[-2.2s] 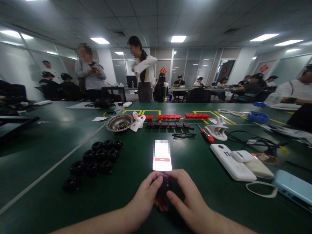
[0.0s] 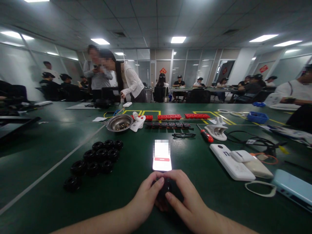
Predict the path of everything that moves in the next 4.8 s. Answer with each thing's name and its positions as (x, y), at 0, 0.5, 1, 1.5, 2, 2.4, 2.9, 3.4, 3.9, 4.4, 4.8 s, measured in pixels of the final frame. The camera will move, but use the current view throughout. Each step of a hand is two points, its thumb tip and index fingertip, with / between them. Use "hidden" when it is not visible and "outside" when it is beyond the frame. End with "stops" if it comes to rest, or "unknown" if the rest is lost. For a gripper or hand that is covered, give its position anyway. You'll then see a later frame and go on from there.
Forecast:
left hand: (165, 176)/(168, 180) (166, 178)/(168, 181) (165, 177)/(168, 180) (165, 178)/(168, 181) (163, 175)/(166, 180) (158, 179)/(166, 177) (166, 181)/(168, 184) (165, 178)/(167, 182) (165, 177)/(167, 180) (165, 178)/(167, 183) (164, 175)/(168, 184)
right hand: (170, 194)/(163, 177) (170, 194)/(163, 179) (170, 193)/(163, 178) (170, 193)/(163, 179) (168, 195)/(163, 178) (172, 199)/(163, 186) (175, 196)/(171, 174) (172, 192)/(168, 174) (172, 193)/(168, 174) (171, 195)/(166, 177) (172, 194)/(166, 179)

